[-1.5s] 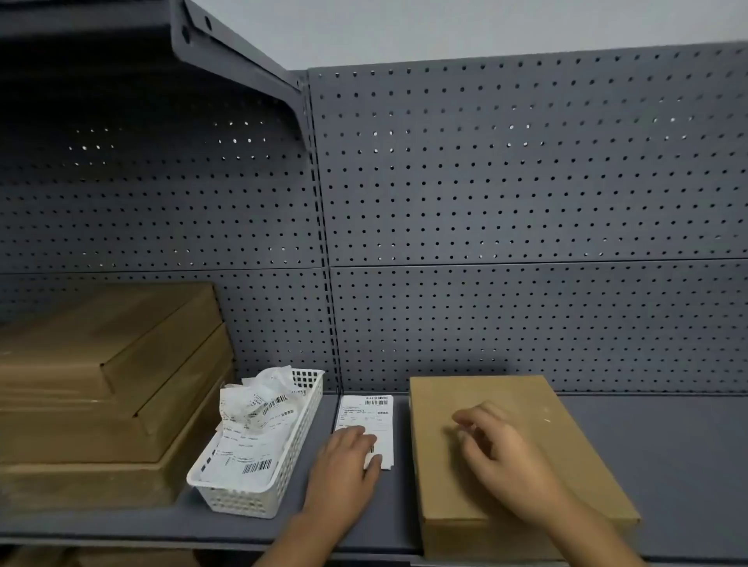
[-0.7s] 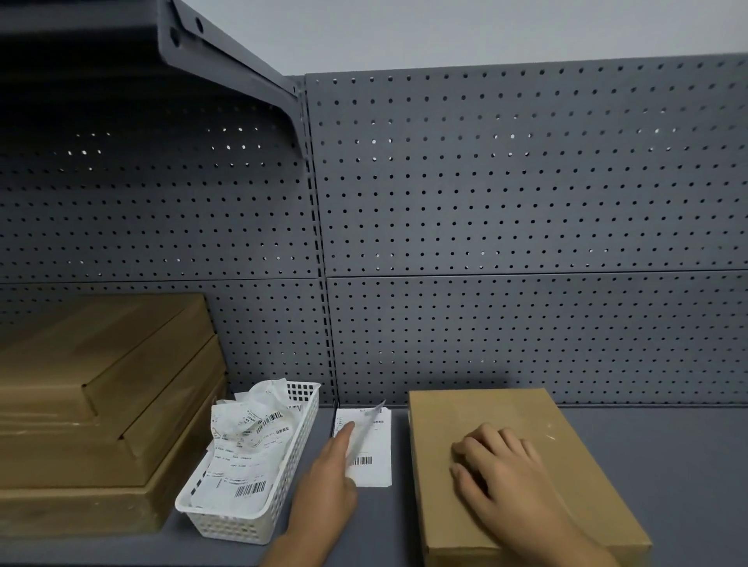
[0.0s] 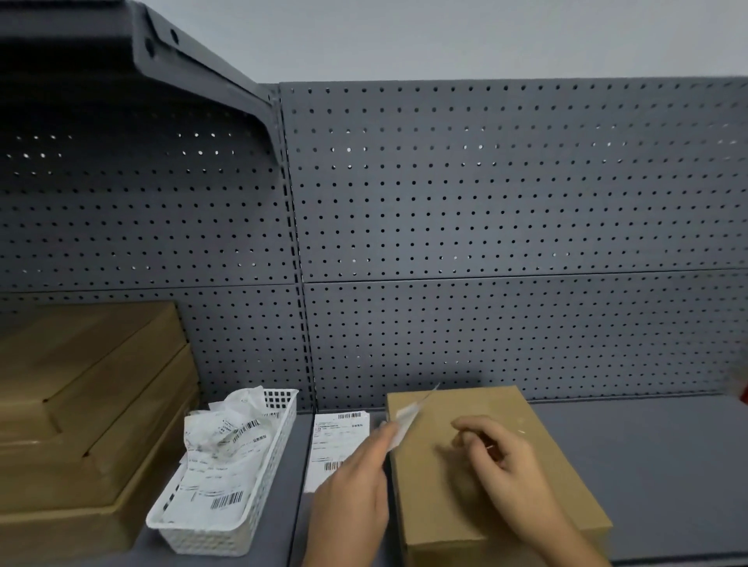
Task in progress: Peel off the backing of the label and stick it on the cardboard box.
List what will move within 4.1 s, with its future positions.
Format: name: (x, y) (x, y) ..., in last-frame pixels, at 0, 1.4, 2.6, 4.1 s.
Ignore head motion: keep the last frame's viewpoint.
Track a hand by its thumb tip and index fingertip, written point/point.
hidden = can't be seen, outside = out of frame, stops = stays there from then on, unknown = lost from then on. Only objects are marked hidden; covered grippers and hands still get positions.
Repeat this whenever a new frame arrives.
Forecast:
white shipping label: (406, 420) (444, 420) (464, 429) (468, 441)
left hand: (379, 470)/(402, 414) (442, 460)/(447, 420) (459, 460)/(464, 417) (468, 459)/(489, 428)
right hand: (468, 437)/(452, 434) (462, 448)/(438, 430) (473, 472)/(453, 430) (484, 466)/(459, 428)

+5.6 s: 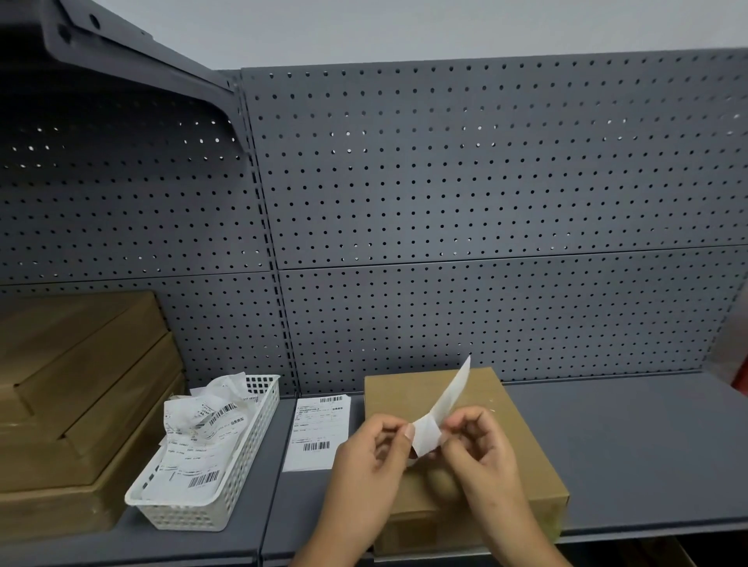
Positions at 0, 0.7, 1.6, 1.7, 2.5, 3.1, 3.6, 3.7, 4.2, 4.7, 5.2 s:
white shipping label: (435, 421) (411, 420) (411, 415) (404, 403) (304, 397) (114, 438) (43, 494) (53, 487) (74, 470) (38, 480) (163, 446)
white label backing paper: (451, 403) (451, 422) (450, 418) (454, 403) (506, 384) (282, 362) (186, 424) (188, 423) (199, 423) (185, 450) (195, 451)
left hand: (407, 430)/(414, 437) (375, 420)/(384, 424) (386, 409)/(395, 421) (374, 404)/(384, 415) (259, 398)/(271, 405) (52, 471)/(80, 468) outside/(7, 502) outside/(15, 494) (30, 482)/(42, 474) outside (153, 477)/(165, 466)
right hand: (443, 441)/(446, 434) (463, 419)/(474, 440) (470, 414)/(455, 407) (477, 400)/(465, 399) (514, 386)/(504, 376) (293, 403)/(279, 373) (157, 459)/(201, 436) (175, 462)/(190, 453) (199, 470)/(201, 456) (214, 442)/(190, 454) (238, 416)/(217, 430)

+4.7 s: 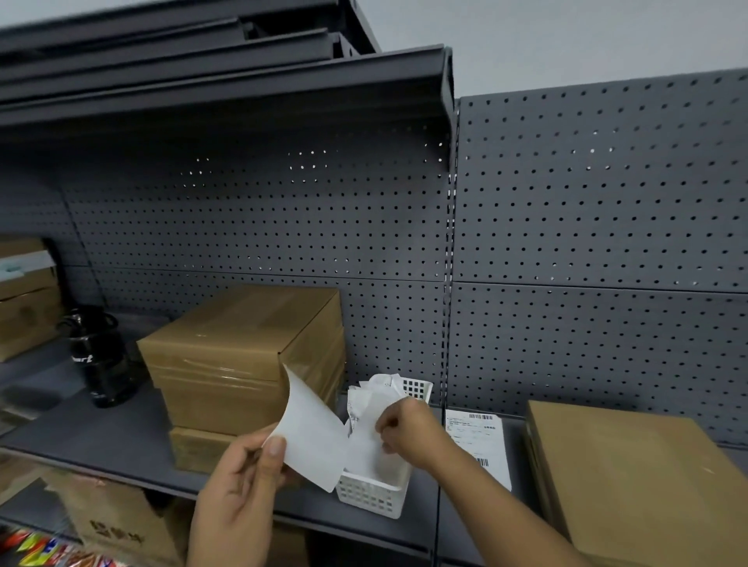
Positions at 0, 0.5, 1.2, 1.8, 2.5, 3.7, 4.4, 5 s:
white shipping label: (311, 433) (411, 426) (621, 448) (708, 450) (702, 437) (691, 436) (673, 453) (659, 440)
left hand: (279, 440)/(287, 435) (397, 453)/(411, 446) (559, 458)/(571, 446) (667, 476)/(650, 438) (686, 508)/(630, 448) (631, 449)/(635, 423) (620, 467)/(627, 452) (633, 476)/(625, 436)
right hand: (395, 433)/(377, 440) (455, 415)/(436, 423) (629, 450)/(619, 452) (723, 466)/(736, 434) (719, 447)/(711, 439) (697, 456)/(692, 436) (679, 482)/(670, 443) (671, 472)/(654, 423)

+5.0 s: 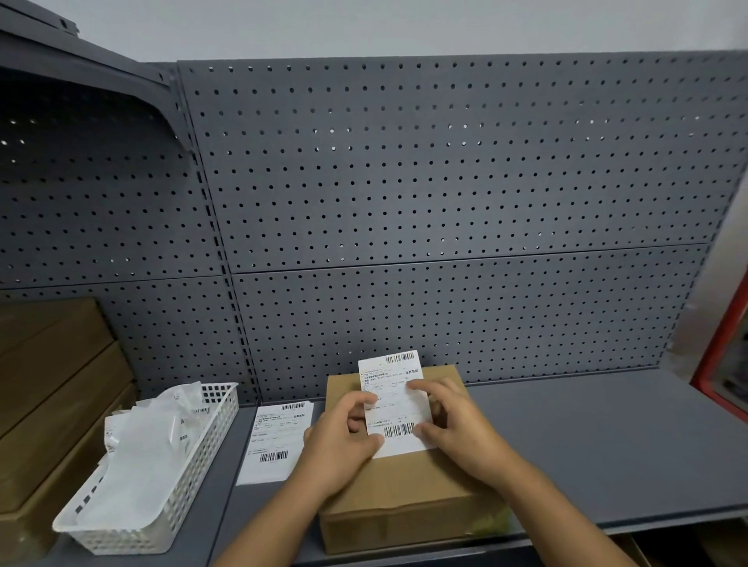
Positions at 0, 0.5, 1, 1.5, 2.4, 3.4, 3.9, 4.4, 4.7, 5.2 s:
white shipping label: (395, 403) (393, 407) (392, 411) (395, 413) stops
left hand: (384, 439)/(381, 404) (383, 428)/(381, 408) (388, 411)/(374, 401) (387, 388)/(368, 382) (372, 384)/(355, 384) (362, 372)/(351, 370) (393, 414)/(387, 386) (388, 439)/(391, 410) (392, 444)/(394, 409) (398, 478)/(403, 439)
right hand: (417, 426)/(407, 385) (412, 427)/(409, 396) (401, 409)/(414, 374) (397, 388)/(417, 372) (404, 382)/(421, 381) (425, 362)/(431, 376) (397, 406)/(396, 385) (413, 435)/(404, 434) (414, 437)/(396, 414) (429, 461)/(414, 443)

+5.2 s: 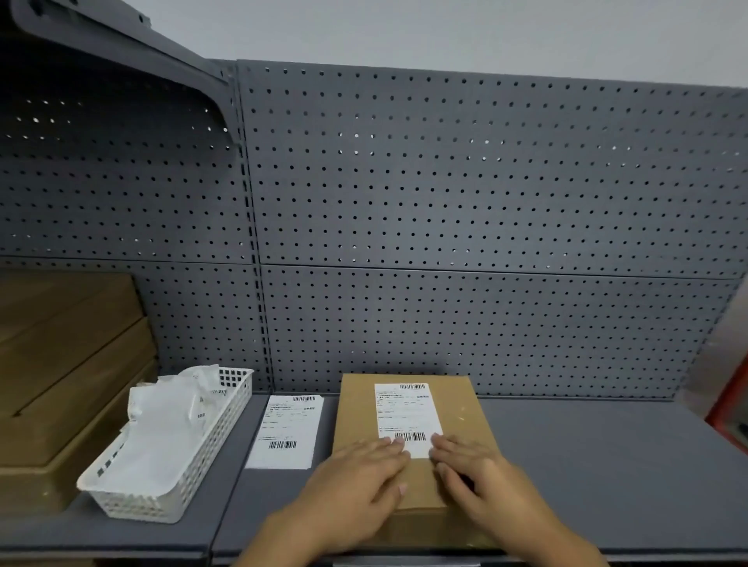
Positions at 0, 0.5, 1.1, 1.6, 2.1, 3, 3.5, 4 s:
white shipping label: (408, 420) (408, 420) (438, 395) (587, 407) (643, 406) (621, 408) stops
flat brown cardboard box: (418, 456) (418, 455) (443, 435) (596, 449) (658, 444) (637, 444) (646, 441) (646, 441)
left hand: (406, 477)/(413, 440) (349, 457)/(331, 426) (373, 433)/(384, 403) (522, 438)/(518, 404) (602, 449)/(580, 415) (589, 436)/(554, 417) (537, 435)/(533, 390) (387, 422)/(388, 383)
right hand: (438, 465)/(423, 446) (477, 455)/(484, 440) (514, 443)/(506, 428) (690, 467)/(676, 445) outside/(732, 435) (723, 442)/(721, 437) (663, 429)/(654, 400) (488, 405)/(481, 371)

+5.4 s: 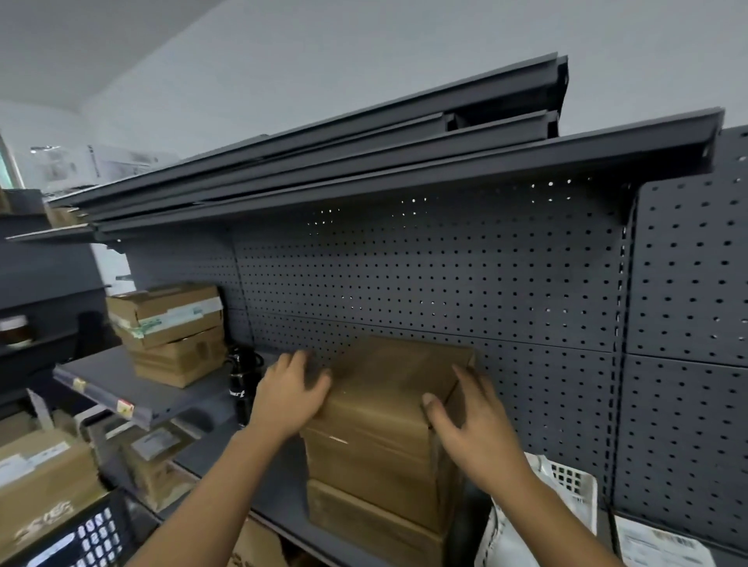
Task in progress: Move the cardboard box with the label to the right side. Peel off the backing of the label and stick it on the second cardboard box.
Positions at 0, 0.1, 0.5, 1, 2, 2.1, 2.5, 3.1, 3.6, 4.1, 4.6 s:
flat brown cardboard box: (392, 383) (391, 385) (390, 386) (464, 430) outside outside outside outside outside stops
white shipping label: (664, 547) (664, 547) (664, 547) (664, 547) (664, 547) (664, 547) (664, 547) (664, 547) (664, 547) outside (695, 534)
left hand: (329, 373)/(314, 363) (323, 368)/(310, 360) (330, 372)/(335, 388) (413, 406)/(420, 426) outside outside outside outside outside outside outside
right hand: (427, 394)/(453, 358) (423, 395)/(446, 363) (426, 388)/(460, 372) (573, 453)/(576, 407) outside outside outside outside outside outside outside

